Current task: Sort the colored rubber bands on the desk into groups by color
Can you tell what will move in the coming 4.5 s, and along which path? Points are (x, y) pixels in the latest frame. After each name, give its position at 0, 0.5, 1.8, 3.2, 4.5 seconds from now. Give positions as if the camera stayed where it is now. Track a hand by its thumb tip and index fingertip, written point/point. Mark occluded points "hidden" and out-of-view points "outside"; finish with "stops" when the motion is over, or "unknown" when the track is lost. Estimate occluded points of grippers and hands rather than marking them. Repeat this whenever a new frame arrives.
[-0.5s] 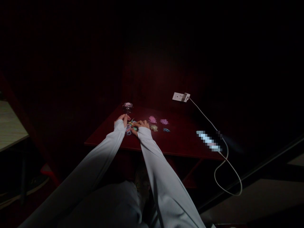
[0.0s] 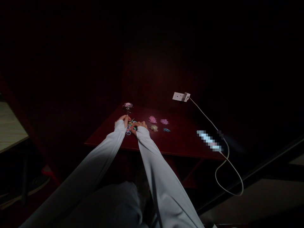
blue rubber band: hidden (133, 123) (138, 120) (167, 128) (167, 129)
left hand: (128, 114)/(129, 120) (130, 118)/(131, 121) (134, 120)/(134, 126) stops

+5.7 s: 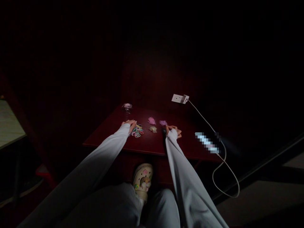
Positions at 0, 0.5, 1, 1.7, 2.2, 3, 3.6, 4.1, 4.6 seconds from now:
right hand: (166, 125)/(164, 128) (163, 125)/(161, 126) (137, 125)/(137, 126) (167, 127)/(166, 127) (133, 129)/(132, 127) (134, 127)/(134, 128) (137, 124)/(137, 125) stops

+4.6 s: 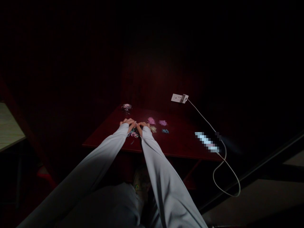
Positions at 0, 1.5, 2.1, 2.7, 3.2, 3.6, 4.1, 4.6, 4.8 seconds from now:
left hand: (134, 122)/(135, 127) (130, 117)/(134, 124) (130, 117)/(133, 124) (133, 120)/(134, 126) (134, 123)/(134, 128) (133, 123)/(134, 128) (135, 123)/(135, 130) stops
right hand: (135, 123)/(134, 127) (130, 135)/(130, 127) (132, 133)/(134, 132) (135, 128)/(136, 130) (137, 127)/(138, 128) (138, 124)/(139, 127) (137, 127)/(137, 128) (140, 123)/(138, 126) (136, 125)/(137, 127)

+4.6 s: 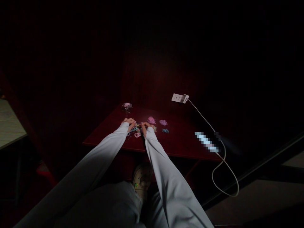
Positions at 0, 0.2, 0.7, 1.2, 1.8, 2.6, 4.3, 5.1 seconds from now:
blue rubber band: (140, 124) (137, 124) (144, 124) (157, 126) (165, 131) hidden hidden hidden
left hand: (136, 121)/(134, 128) (137, 122)/(135, 128) (135, 120)/(134, 127) (134, 121)/(134, 126) (124, 115)/(126, 123) (126, 117)/(128, 126) (123, 115)/(127, 123) (125, 119)/(127, 123)
right hand: (140, 123)/(138, 126) (136, 124)/(137, 127) (144, 123)/(143, 126) (158, 124)/(157, 127) (141, 128)/(140, 127) (131, 127)/(131, 129) (129, 125)/(130, 128) (131, 124)/(132, 126)

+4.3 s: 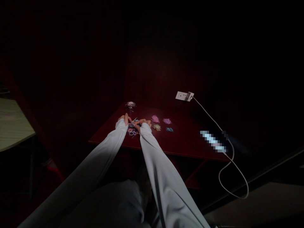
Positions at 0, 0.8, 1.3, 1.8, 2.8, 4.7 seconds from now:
blue rubber band: hidden (135, 123) (141, 119) (155, 121) (144, 123) (160, 124)
left hand: (126, 114)/(131, 122) (129, 117)/(131, 122) (128, 115)/(132, 123) (129, 115)/(132, 123) (142, 123)/(142, 126) (134, 121)/(133, 123)
right hand: (133, 124)/(134, 126) (135, 122)/(135, 125) (141, 118)/(142, 120) (155, 117)/(157, 121) (140, 122)/(144, 125) (159, 122)/(158, 122)

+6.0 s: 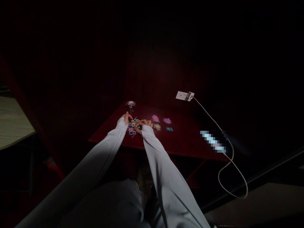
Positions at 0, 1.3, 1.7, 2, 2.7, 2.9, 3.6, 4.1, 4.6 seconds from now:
blue rubber band: hidden (141, 121) (159, 124) hidden hidden hidden hidden hidden hidden
blue rubber band: hidden hidden hidden hidden hidden hidden (139, 120) (139, 120) (145, 120)
left hand: (126, 109)/(130, 120) (138, 120)/(137, 126) (134, 116)/(136, 124) (127, 112)/(133, 120) (122, 110)/(130, 119) (124, 109)/(131, 119) (139, 117)/(135, 126) (136, 116)/(136, 123) (136, 116)/(136, 123)
right hand: (134, 128)/(134, 128) (142, 119)/(142, 122) (160, 122)/(159, 123) (154, 122)/(153, 120) (129, 129)/(129, 129) (129, 127)/(130, 129) (138, 120)/(139, 122) (141, 121)/(139, 120) (146, 119)/(146, 121)

